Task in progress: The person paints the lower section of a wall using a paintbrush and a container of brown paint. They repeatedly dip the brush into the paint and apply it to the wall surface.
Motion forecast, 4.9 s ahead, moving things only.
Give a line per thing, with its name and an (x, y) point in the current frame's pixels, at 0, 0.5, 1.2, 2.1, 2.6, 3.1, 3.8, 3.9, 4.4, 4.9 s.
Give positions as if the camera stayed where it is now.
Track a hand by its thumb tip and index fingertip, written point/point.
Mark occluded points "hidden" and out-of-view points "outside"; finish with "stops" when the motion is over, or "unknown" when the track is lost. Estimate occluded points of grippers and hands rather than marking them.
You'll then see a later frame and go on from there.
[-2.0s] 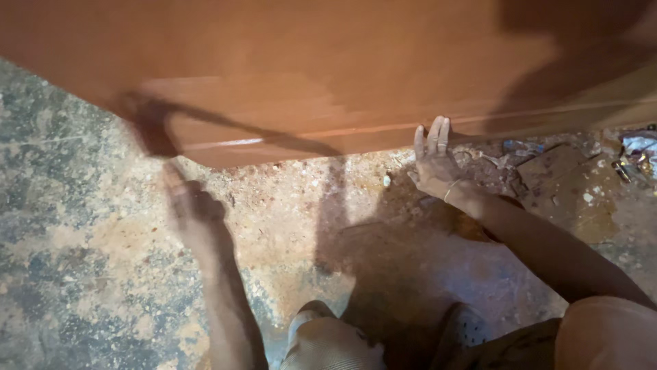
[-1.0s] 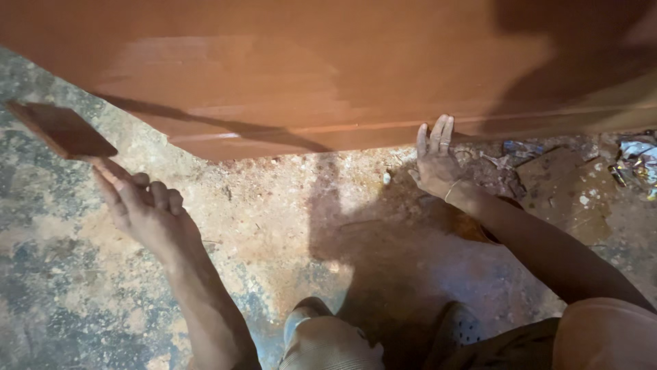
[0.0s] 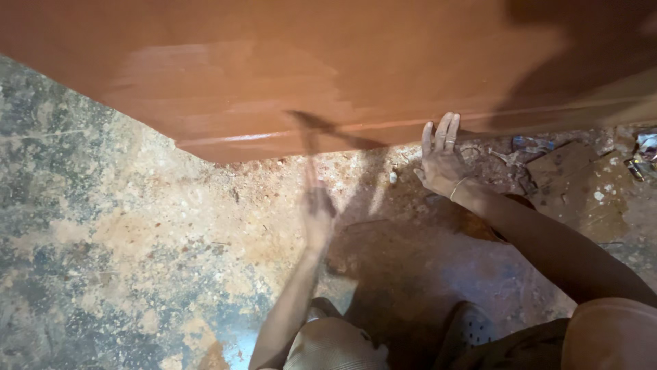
wide paintbrush with orange handle: (310, 159) (211, 172) (398, 149) (449, 141) (355, 147) (572, 118) (466, 90) (564, 100) (357, 104) (389, 50)
left hand: (323, 181)/(308, 159) (236, 194)/(216, 179) (382, 197)/(378, 172) (313, 91)/(266, 34) (310, 96)/(269, 34) (318, 87)/(273, 31) (278, 74)/(237, 16) (282, 74)/(241, 19) (277, 84)/(235, 33) (244, 112)/(203, 65)
right hand: (415, 167)/(431, 123) (413, 171)/(429, 125) (404, 156)/(393, 170) (455, 160)/(439, 162) (370, 157)/(360, 163) (573, 109)/(539, 122) (457, 122)/(439, 120) (570, 97)/(533, 112) (354, 152)/(358, 135) (392, 130)/(377, 108)

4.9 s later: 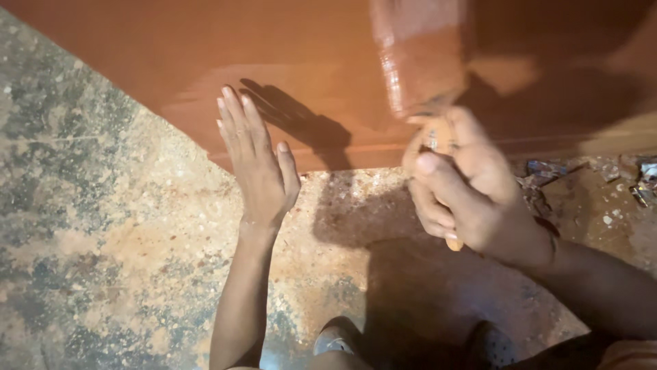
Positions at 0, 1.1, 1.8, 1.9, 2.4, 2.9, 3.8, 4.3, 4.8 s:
wide paintbrush with orange handle: (429, 92) (328, 168) (301, 151) (316, 113) (279, 171) (305, 183) (357, 162) (370, 191) (401, 166)
left hand: (278, 140)/(244, 97) (257, 151)/(224, 109) (244, 152)/(211, 111) (241, 150)/(206, 110) (229, 153)/(189, 113) (218, 164)/(176, 125) (287, 157)/(259, 114) (311, 142)/(280, 97) (348, 137)/(323, 89)
right hand: (429, 166)/(414, 144) (331, 201)/(322, 186) (309, 184)/(297, 170) (336, 174)/(323, 162) (277, 199)/(279, 179) (298, 198)/(301, 189) (360, 194)/(355, 176) (364, 201)/(361, 190) (391, 185)/(388, 178)

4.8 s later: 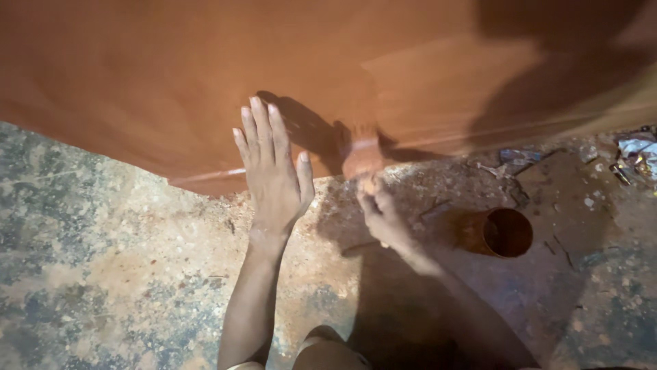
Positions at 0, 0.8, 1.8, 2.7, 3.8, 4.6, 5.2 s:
wide paintbrush with orange handle: (365, 170) (387, 182) (443, 102) (437, 160) (424, 147) (488, 113) (389, 138)
left hand: (301, 150)/(271, 107) (319, 146)/(287, 99) (341, 139)/(314, 90) (362, 133)/(339, 80) (315, 122)/(269, 48) (294, 137)/(247, 60) (295, 137)/(246, 54)
right hand: (357, 189)/(355, 182) (379, 198)/(373, 189) (443, 158)/(441, 146) (431, 178)/(431, 175) (417, 172)/(421, 153) (454, 146)/(479, 121) (379, 168)/(386, 150)

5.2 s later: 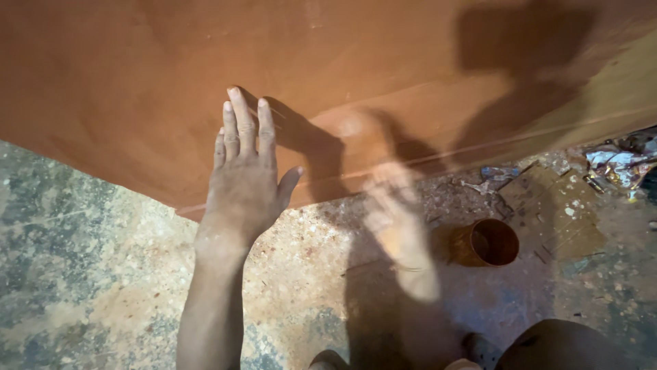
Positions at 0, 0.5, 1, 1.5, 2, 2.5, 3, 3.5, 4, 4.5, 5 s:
wide paintbrush with orange handle: (382, 164) (341, 177) (467, 155) (432, 152) (301, 213) (364, 189) (430, 176) (382, 189) (335, 213) (419, 193) (384, 204)
left hand: (300, 167)/(257, 100) (302, 176)/(259, 101) (307, 190)/(268, 105) (292, 192)/(264, 101) (274, 177)/(264, 92) (300, 189)/(259, 106) (305, 185)/(258, 101) (311, 191)/(256, 102) (308, 184)/(258, 102) (307, 194)/(258, 108) (311, 185)/(266, 98)
right hand: (375, 191)/(380, 175) (348, 210)/(352, 184) (435, 172)/(452, 157) (410, 186)/(428, 162) (308, 237)/(306, 210) (370, 210)/(365, 207) (409, 188)/(421, 183) (390, 208)/(379, 202) (332, 232)/(336, 219) (402, 204)/(412, 197) (383, 213)/(393, 203)

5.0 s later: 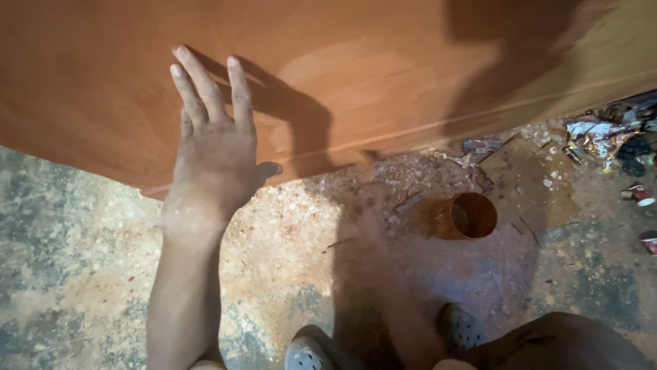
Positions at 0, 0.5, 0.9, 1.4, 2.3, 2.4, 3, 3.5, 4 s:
wide paintbrush with orange handle: (369, 180) (321, 188) (403, 170) (331, 175) (421, 158) (424, 149) (380, 157) (288, 186) (421, 155)
left hand: (282, 158)/(224, 58) (293, 210)/(258, 163) (291, 208)/(258, 174) (254, 191)/(227, 166) (266, 189)/(239, 160) (266, 188)/(241, 160) (259, 182)/(234, 152) (253, 178)/(233, 151) (255, 175)/(235, 147)
right hand: (368, 189)/(377, 179) (331, 210)/(340, 190) (386, 182)/(399, 175) (328, 192)/(326, 188) (414, 164)/(416, 155) (415, 158)/(418, 146) (369, 179)/(377, 167) (283, 216)/(286, 203) (405, 165)/(415, 155)

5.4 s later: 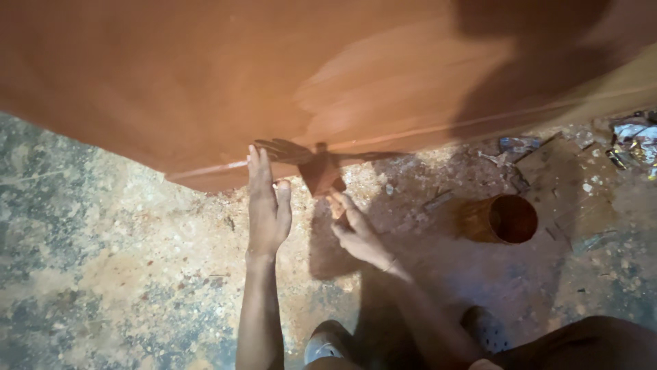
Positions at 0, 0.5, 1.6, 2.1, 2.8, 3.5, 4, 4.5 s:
wide paintbrush with orange handle: (328, 189) (340, 121) (378, 188) (428, 110) (488, 106) (448, 117) (416, 170) (530, 96)
left hand: (287, 181)/(261, 148) (297, 178)/(272, 146) (316, 176)/(290, 143) (328, 172)/(302, 136) (338, 169)/(313, 130) (340, 167)/(315, 128) (342, 168)/(318, 130) (344, 170)/(319, 131)
right hand: (332, 221)/(331, 182) (352, 192)/(354, 139) (372, 212)/(376, 178) (426, 168)/(445, 115) (465, 178)/(488, 121) (455, 183)/(466, 130) (415, 197)/(417, 173) (510, 148)/(534, 114)

